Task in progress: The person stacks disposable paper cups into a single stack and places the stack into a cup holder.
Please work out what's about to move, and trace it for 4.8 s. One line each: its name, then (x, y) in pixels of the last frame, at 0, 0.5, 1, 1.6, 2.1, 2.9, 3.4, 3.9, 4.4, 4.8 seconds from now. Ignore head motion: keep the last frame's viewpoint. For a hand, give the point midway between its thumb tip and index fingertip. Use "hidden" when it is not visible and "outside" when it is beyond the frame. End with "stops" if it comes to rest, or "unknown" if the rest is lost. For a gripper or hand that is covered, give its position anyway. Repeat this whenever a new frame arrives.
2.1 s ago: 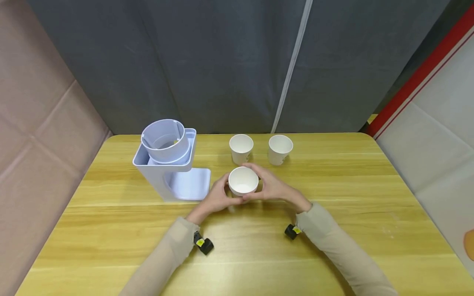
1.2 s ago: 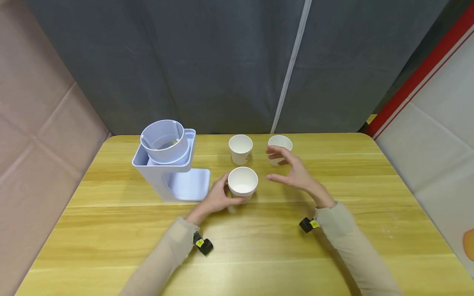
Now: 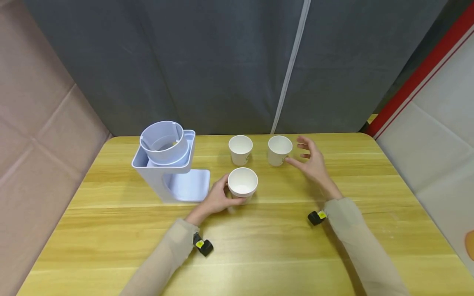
white paper cup: (279, 150) (279, 150) (279, 150) (279, 150) (278, 150) (282, 151) (272, 151) (257, 158) (244, 170) (242, 175)
right hand: (294, 148) (291, 148) (283, 150) (279, 149) (277, 147) (281, 149) (270, 152) (254, 159) (242, 170) (239, 177)

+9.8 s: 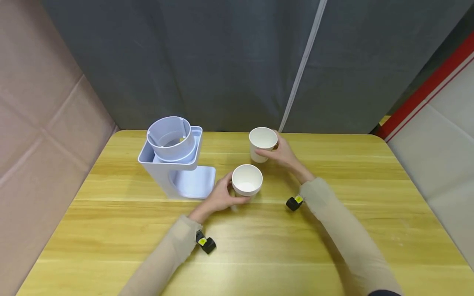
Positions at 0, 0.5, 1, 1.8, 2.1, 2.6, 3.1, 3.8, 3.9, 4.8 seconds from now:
white paper cup: (262, 144) (262, 146) (261, 144) (249, 168) (248, 174) (247, 177) (247, 178) (248, 178) (249, 177) hidden
right hand: (261, 143) (261, 145) (259, 143) (246, 168) (244, 176) stops

